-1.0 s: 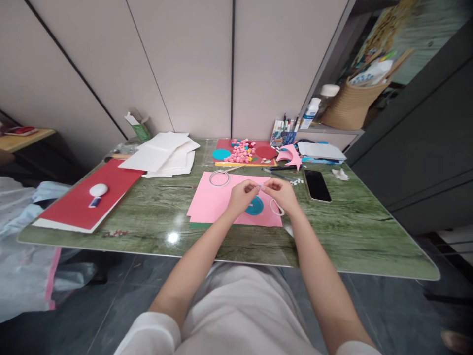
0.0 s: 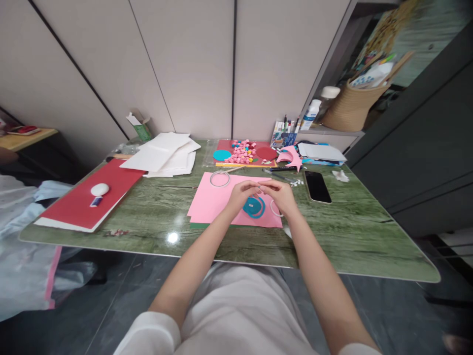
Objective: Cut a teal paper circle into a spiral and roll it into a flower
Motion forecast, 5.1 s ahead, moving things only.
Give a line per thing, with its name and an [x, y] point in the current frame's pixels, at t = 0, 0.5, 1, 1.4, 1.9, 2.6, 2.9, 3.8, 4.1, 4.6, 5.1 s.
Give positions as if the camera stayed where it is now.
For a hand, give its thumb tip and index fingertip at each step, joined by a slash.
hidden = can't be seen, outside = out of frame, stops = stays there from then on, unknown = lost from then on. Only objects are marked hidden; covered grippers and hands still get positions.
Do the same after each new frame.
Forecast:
left hand: [259, 189]/[261, 188] [252, 183]/[257, 185] [256, 186]/[260, 188] [261, 192]/[262, 193] [267, 199]/[265, 196] [264, 201]/[264, 201] [260, 191]/[260, 190] [258, 190]/[261, 187] [258, 193]/[262, 186] [257, 195]/[264, 185] [252, 193]/[253, 176]
right hand: [262, 188]/[259, 185] [263, 187]/[263, 185] [261, 190]/[265, 190] [259, 193]/[267, 193] [261, 198]/[267, 195] [257, 201]/[264, 194] [258, 195]/[265, 192] [261, 190]/[264, 189] [262, 189]/[264, 186] [260, 190]/[264, 187] [262, 189]/[257, 184]

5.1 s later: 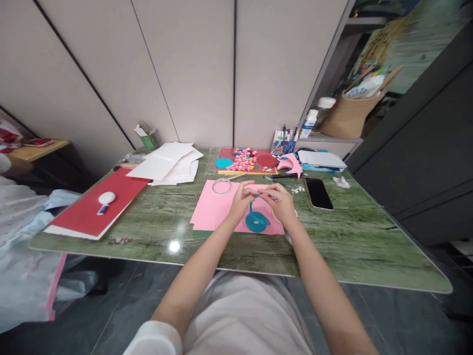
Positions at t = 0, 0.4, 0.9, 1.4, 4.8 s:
left hand: [253, 200]/[254, 183] [259, 199]/[261, 190] [263, 202]/[263, 192] [264, 204]/[264, 192] unknown
right hand: [263, 196]/[258, 191] [261, 198]/[263, 198] [260, 200]/[267, 202] [260, 201]/[265, 204] [258, 198]/[263, 200]

